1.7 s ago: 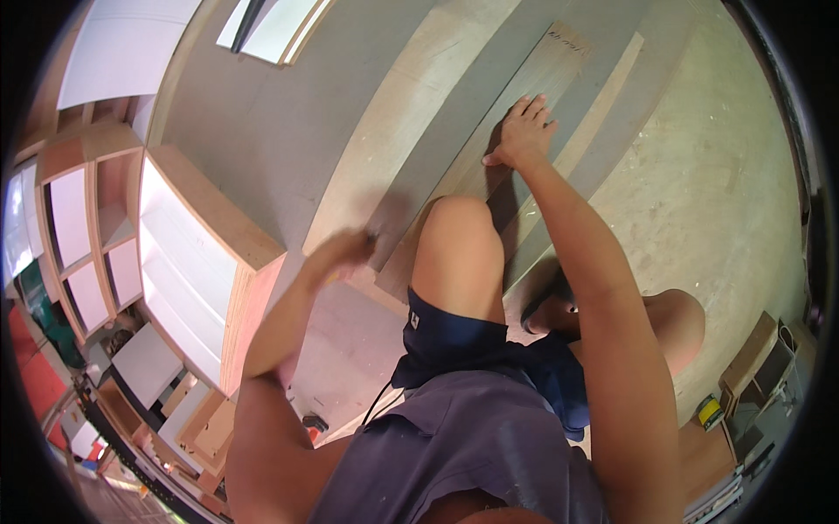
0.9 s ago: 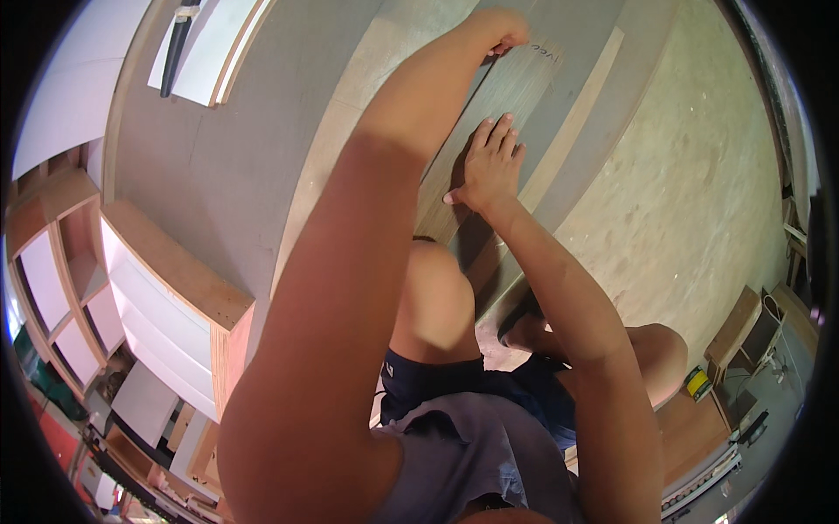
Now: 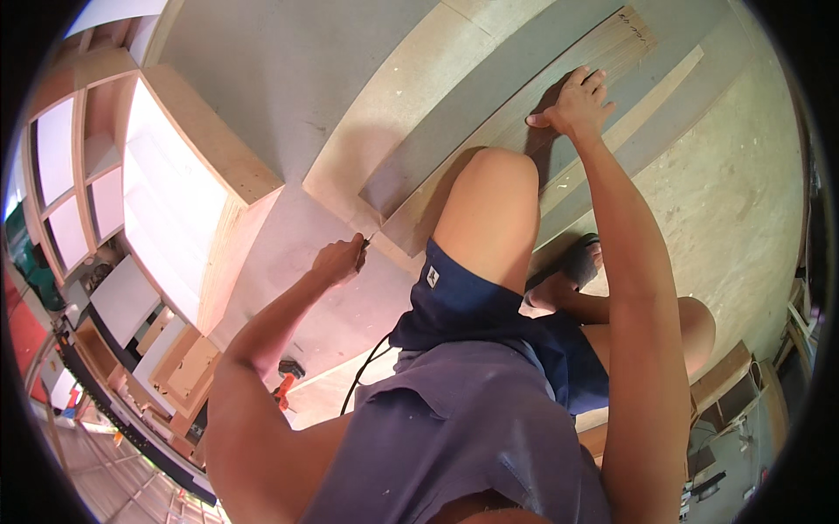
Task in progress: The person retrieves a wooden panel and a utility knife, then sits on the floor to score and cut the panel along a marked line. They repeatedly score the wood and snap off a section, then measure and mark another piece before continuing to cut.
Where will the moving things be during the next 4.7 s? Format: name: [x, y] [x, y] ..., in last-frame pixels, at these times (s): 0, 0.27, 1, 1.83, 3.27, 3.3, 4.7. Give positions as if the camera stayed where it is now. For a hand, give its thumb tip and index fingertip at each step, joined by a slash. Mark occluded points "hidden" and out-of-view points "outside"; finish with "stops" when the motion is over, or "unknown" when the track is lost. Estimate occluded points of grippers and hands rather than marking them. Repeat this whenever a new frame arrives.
yellow utility knife: [359, 248] [353, 188] [358, 115] [366, 103] outside outside [330, 131]
narrow grey laminate strip: [478, 94] [478, 94] [580, 28] outside stops
left hand: [370, 247]/[364, 236] [358, 199]/[352, 191] [537, 71]/[525, 66] [366, 127]/[345, 108] [619, 3]/outside [618, 3]/outside [343, 144]/[330, 128]
right hand: [539, 116]/[591, 65] [537, 121]/[591, 70] [531, 122]/[587, 73] [528, 125]/[584, 74] [526, 124]/[580, 76] [526, 124]/[580, 76] [484, 213]/[489, 196]

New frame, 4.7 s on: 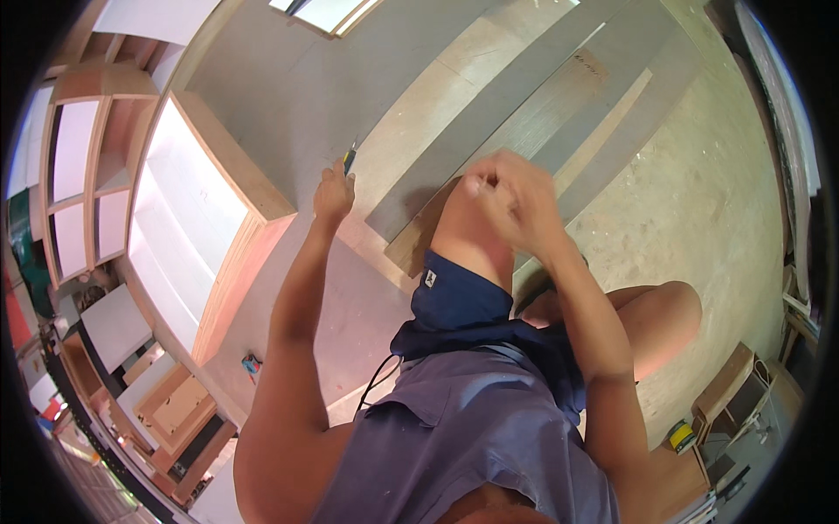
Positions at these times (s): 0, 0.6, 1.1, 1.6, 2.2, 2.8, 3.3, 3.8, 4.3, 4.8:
brown wooden board: [505, 144] [505, 144] [505, 144] [505, 144] [493, 137] [529, 65] outside [566, 48] stops
narrow grey laminate strip: [478, 118] [486, 105] [440, 34] [449, 2] stops
left hand: [355, 178]/[344, 164] [413, 162]/[395, 148] [378, 88]/[361, 73] [431, 213]/[412, 187] [402, 249]/[390, 213] [462, 154]/[441, 108] [463, 68]/[449, 36] [391, 228]/[357, 247] [413, 242]/[398, 247] [312, 306]/[298, 295]
right hand: [482, 193]/[484, 183] outside [702, 382]/[730, 344] [661, 254]/[646, 247] [552, 173]/[552, 146] [552, 176]/[556, 149] [555, 178]/[553, 155] [556, 175]/[555, 152] [572, 168]/[579, 133] [582, 174]/[586, 151]

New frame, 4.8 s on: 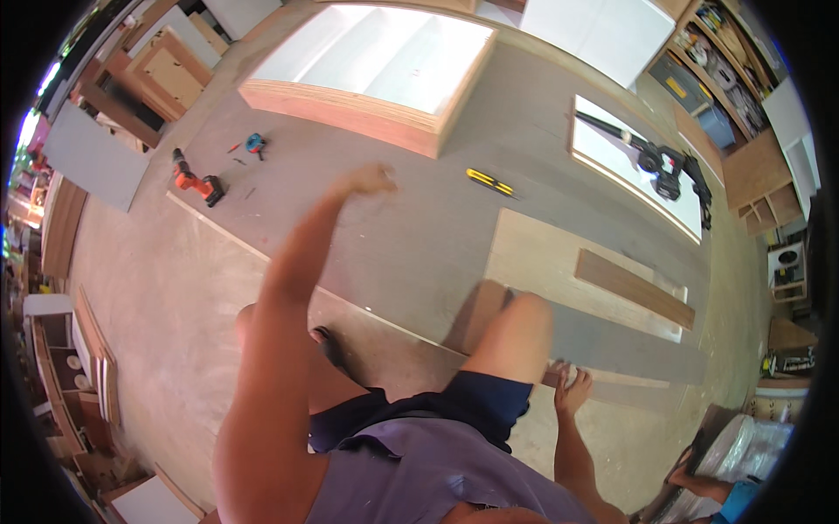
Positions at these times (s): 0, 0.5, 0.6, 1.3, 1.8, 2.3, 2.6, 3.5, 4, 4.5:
wide grey laminate strip: [610, 347] [610, 347] [610, 347] [610, 347] [612, 351] [620, 369] [614, 324] [623, 237] [615, 219] [647, 207]
left hand: [372, 186]/[369, 172] [294, 213]/[292, 198] [302, 218]/[300, 204] [290, 210]/[289, 206] [259, 213]/[260, 218] [366, 176]/[370, 173] [492, 244]/[496, 231] [377, 155]/[380, 141] [533, 149]/[518, 134] [569, 137]/[568, 142]
right hand: [552, 368]/[569, 362] [464, 399]/[470, 403] [467, 402]/[473, 407] [491, 349]/[494, 365] [516, 339]/[526, 372] [530, 357]/[534, 365] [504, 289]/[513, 284] [653, 275]/[656, 281] [541, 288]/[558, 296] [500, 299]/[524, 313]

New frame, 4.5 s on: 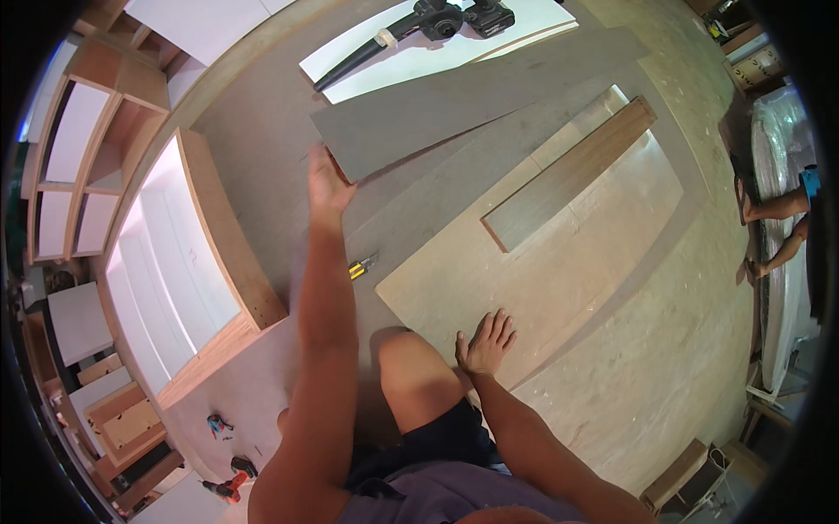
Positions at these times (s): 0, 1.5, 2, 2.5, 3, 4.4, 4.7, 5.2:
narrow grey laminate strip: hidden [278, 431] [132, 518] [151, 463] [192, 501] [220, 335] [221, 332] [231, 320]
wide grey laminate strip: [485, 89] [419, 178] stops
left hand: [326, 147]/[335, 136] [165, 455]/[130, 422] unknown
right hand: [461, 334]/[491, 314] [444, 304]/[465, 289] [346, 282]/[301, 270] [285, 271]/[283, 275] [244, 399]/[216, 356] [268, 330]/[236, 294] [269, 328]/[231, 292] [374, 383]/[368, 360]

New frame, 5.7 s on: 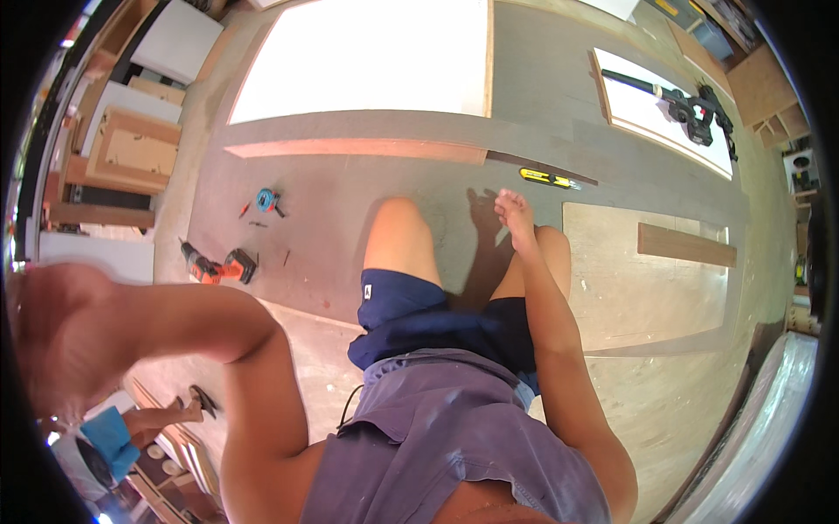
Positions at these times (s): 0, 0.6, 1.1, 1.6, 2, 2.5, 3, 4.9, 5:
narrow grey laminate strip: [433, 128] [472, 145] [441, 139] [450, 138] [441, 143] [483, 147] [495, 151] [625, 264] [620, 264]
yellow pencil: hidden [465, 144] [481, 150] [481, 149] [475, 148] [471, 133] [482, 141] [610, 300] [609, 304]
right hand: [501, 191]/[500, 195] [509, 149]/[507, 155] [512, 154]/[513, 159] [511, 154]/[512, 160] [523, 151]/[523, 154] [523, 152]/[526, 159] [525, 149]/[524, 156] [704, 339]/[722, 312] [709, 337]/[725, 311]

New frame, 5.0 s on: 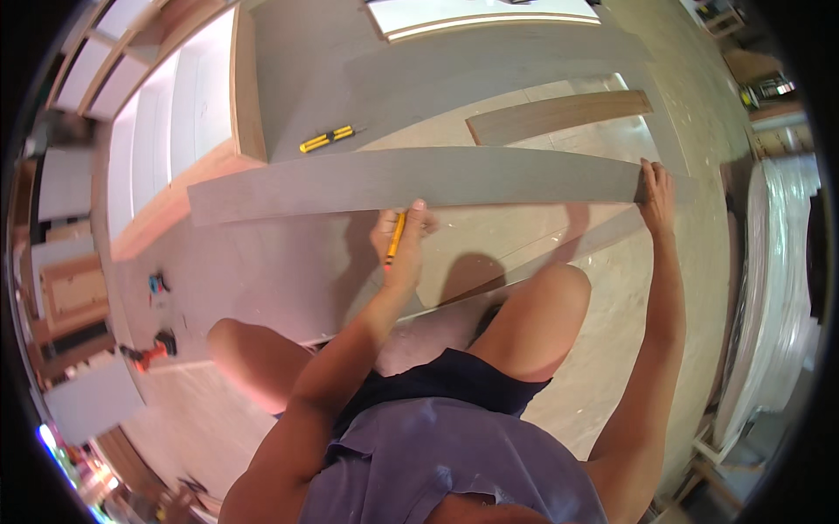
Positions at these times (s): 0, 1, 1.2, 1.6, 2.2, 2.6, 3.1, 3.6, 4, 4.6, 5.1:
brown wooden board: [564, 114] [564, 114] [564, 114] [564, 114] [564, 114] [564, 114] [558, 109] [522, 182] [489, 184] [482, 177] [487, 175]
narrow grey laminate strip: [439, 176] [520, 196] [513, 193] [526, 189] [518, 189] [513, 181] stops
yellow pencil: [396, 236] [432, 282] [429, 277] [450, 269] [423, 260] [425, 257] [427, 249] [429, 245] [431, 245] [505, 254] [501, 241]
left hand: [406, 198]/[408, 204] [436, 282]/[431, 272] [436, 279]/[429, 268] [451, 272]/[442, 257] [430, 257]/[413, 245] [435, 256]/[413, 243] [436, 255]/[418, 240] [445, 252]/[421, 234] [447, 247]/[423, 234] [538, 255]/[506, 246] [543, 255]/[516, 240]
right hand: [634, 195]/[635, 153] [546, 211]/[541, 169] [549, 203]/[542, 167] [550, 207]/[561, 178] [543, 195]/[536, 168] [531, 159]/[519, 123] [536, 137]/[504, 103] [531, 226]/[505, 237] [535, 236]/[512, 221] [462, 177]/[479, 138] [467, 175]/[487, 137]

